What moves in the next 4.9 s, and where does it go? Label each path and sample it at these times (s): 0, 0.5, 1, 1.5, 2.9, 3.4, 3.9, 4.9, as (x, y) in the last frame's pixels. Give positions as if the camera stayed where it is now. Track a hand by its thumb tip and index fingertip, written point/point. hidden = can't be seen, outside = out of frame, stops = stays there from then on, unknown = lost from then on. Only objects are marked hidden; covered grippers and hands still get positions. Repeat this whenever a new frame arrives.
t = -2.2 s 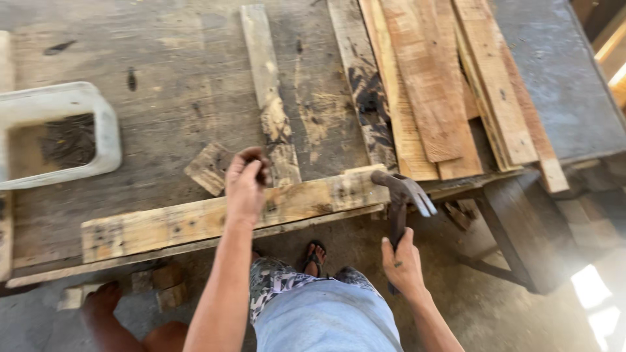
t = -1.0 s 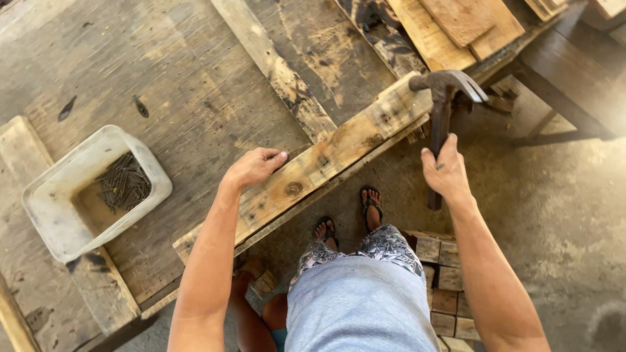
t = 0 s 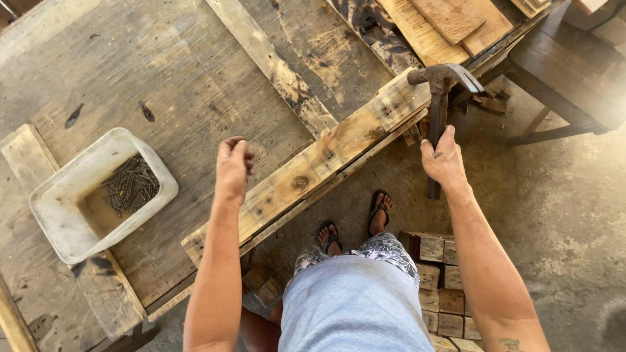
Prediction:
claw hammer: (438, 106) (444, 102) (443, 100) (399, 216) (360, 254) (398, 215) (376, 198) (389, 210)
steel nail: hidden (272, 165) (300, 159) (300, 158) (303, 158) (315, 167) (320, 172) hidden
left hand: (250, 140)/(252, 136) (265, 154)/(267, 149) (302, 158)/(298, 155) (307, 159)/(305, 155) (308, 161)/(306, 156) (319, 170)/(317, 166) (322, 173)/(322, 168) (317, 154)/(313, 135)
right hand: (424, 138)/(442, 128) (426, 133)/(441, 128) (427, 129)/(443, 122) (395, 244)/(401, 225) (365, 286)/(369, 270) (386, 247)/(391, 236) (370, 225)/(379, 200) (386, 239)/(393, 218)

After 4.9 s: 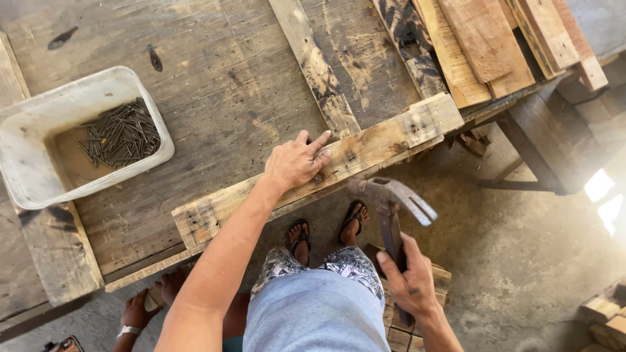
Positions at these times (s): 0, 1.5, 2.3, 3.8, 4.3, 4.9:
claw hammer: (390, 225) (378, 233) (452, 109) (439, 202) (418, 210) (410, 207)
left hand: (330, 153)/(328, 133) (334, 159)/(332, 135) (334, 154)/(334, 132) (331, 150)/(319, 150) (329, 149)/(323, 144) (330, 151)/(325, 144)
right hand: (381, 253)/(392, 233) (373, 258)/(378, 239) (442, 141)/(455, 126) (421, 228)/(429, 210) (406, 241)/(415, 219) (399, 237)/(406, 218)

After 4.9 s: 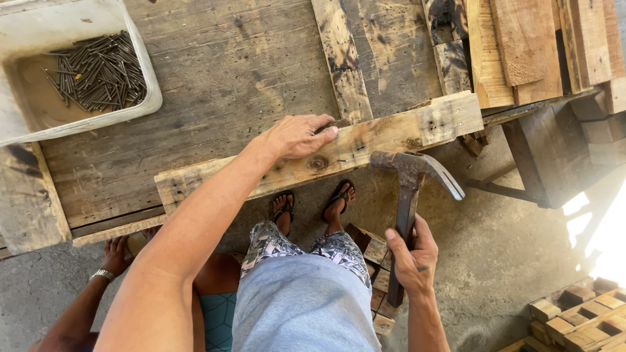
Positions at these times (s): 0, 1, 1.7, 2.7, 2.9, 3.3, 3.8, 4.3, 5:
claw hammer: (407, 203) (382, 201) (391, 202) (469, 204) (498, 209) (474, 214) (464, 230) (442, 223) (423, 234)
left hand: (335, 131)/(331, 120) (338, 129)/(331, 119) (342, 126)/(336, 118) (339, 125)/(329, 108) (338, 125)/(310, 101) (296, 138)/(274, 152) (300, 140)/(280, 157) (304, 140)/(287, 115) (320, 142)/(307, 117)
right hand: (390, 232)/(400, 213) (378, 236)/(395, 211) (378, 231)/(393, 217) (442, 230)/(453, 218) (464, 230)/(475, 218) (449, 232)/(456, 222) (441, 246)/(448, 236) (418, 246)/(426, 235) (403, 258)/(412, 246)

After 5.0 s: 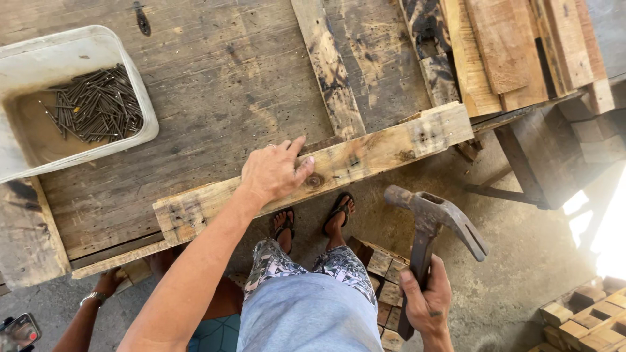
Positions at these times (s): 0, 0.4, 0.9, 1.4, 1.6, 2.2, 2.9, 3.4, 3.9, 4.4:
claw hammer: (424, 244) (406, 230) (509, 318) (565, 283) (550, 316) (570, 310) (566, 300) (563, 293) (379, 206) (373, 194)
left hand: (315, 159)/(301, 136) (315, 161)/(300, 141) (319, 156)/(305, 133) (318, 156)/(305, 135) (318, 157)/(305, 137) (318, 154)/(306, 132) (318, 152)/(307, 130) (320, 148)/(310, 128) (315, 141)/(312, 129) (315, 145)/(310, 138)
right hand: (406, 270)/(413, 257) (390, 259)/(400, 243) (479, 296)/(503, 271) (480, 279)/(500, 259) (554, 316)/(576, 294) (520, 294)/(523, 278) (493, 273)/(500, 259) (527, 269)/(534, 258) (373, 235)/(384, 232) (374, 223)/(381, 225)

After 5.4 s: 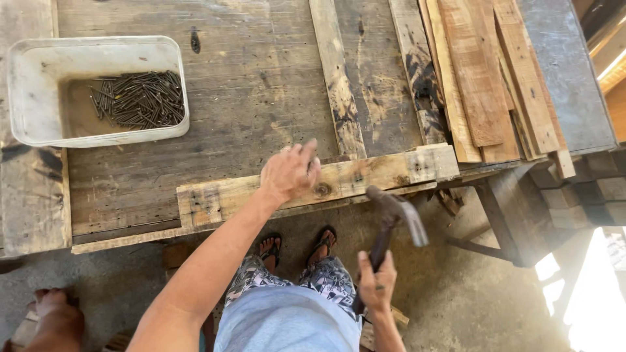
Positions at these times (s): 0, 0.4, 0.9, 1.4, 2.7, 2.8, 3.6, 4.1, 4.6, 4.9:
claw hammer: (385, 233) (391, 217) (395, 214) (394, 206) (443, 161) (566, 220) (553, 217) (544, 231) (446, 188) (549, 200)
steel nail: hidden (308, 140) (323, 162) (338, 162) (336, 169) (336, 169) (336, 169) (336, 169) hidden hidden
left hand: (313, 161)/(311, 145) (303, 148)/(310, 137) (325, 163)/(325, 159) (328, 162)/(325, 159) (299, 164)/(291, 157) (299, 165)/(292, 165) stops
right hand: (365, 253)/(371, 261) (378, 239)/(386, 245) (383, 238)/(389, 240) (388, 236)/(395, 234) (433, 209)/(438, 206) (522, 207)/(515, 196) (547, 225)/(540, 204) (558, 218)/(546, 204) (430, 225)/(434, 222) (518, 218)/(515, 205)

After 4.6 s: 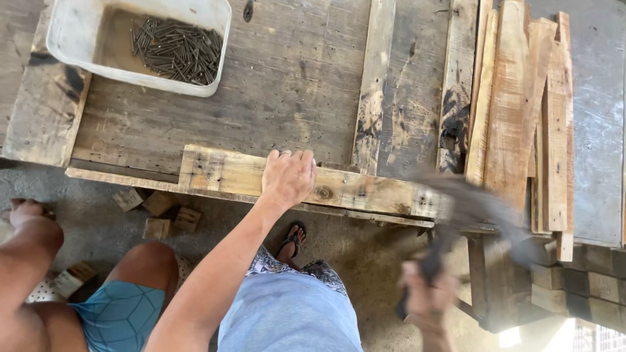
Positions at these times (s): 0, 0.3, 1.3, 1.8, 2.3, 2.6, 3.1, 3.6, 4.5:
claw hammer: (445, 235) (546, 284) (546, 313) (394, 220) (363, 222) (388, 224) (374, 219) (382, 224) (383, 240)
left hand: (314, 163)/(307, 163) (313, 163)/(306, 164) (316, 165)/(304, 175) (315, 162)/(304, 176) (317, 160)/(307, 171) (313, 160)/(304, 170) (304, 156)/(298, 155) (184, 54)/(176, 46) (155, 19)/(162, 22)
right hand: (417, 265)/(422, 264) (508, 291)/(509, 277) (483, 305)/(498, 281) (373, 239)/(378, 245) (345, 236)/(351, 240) (367, 239)/(374, 246) (356, 223)/(365, 223) (358, 218)/(370, 221) (351, 238)/(355, 247)

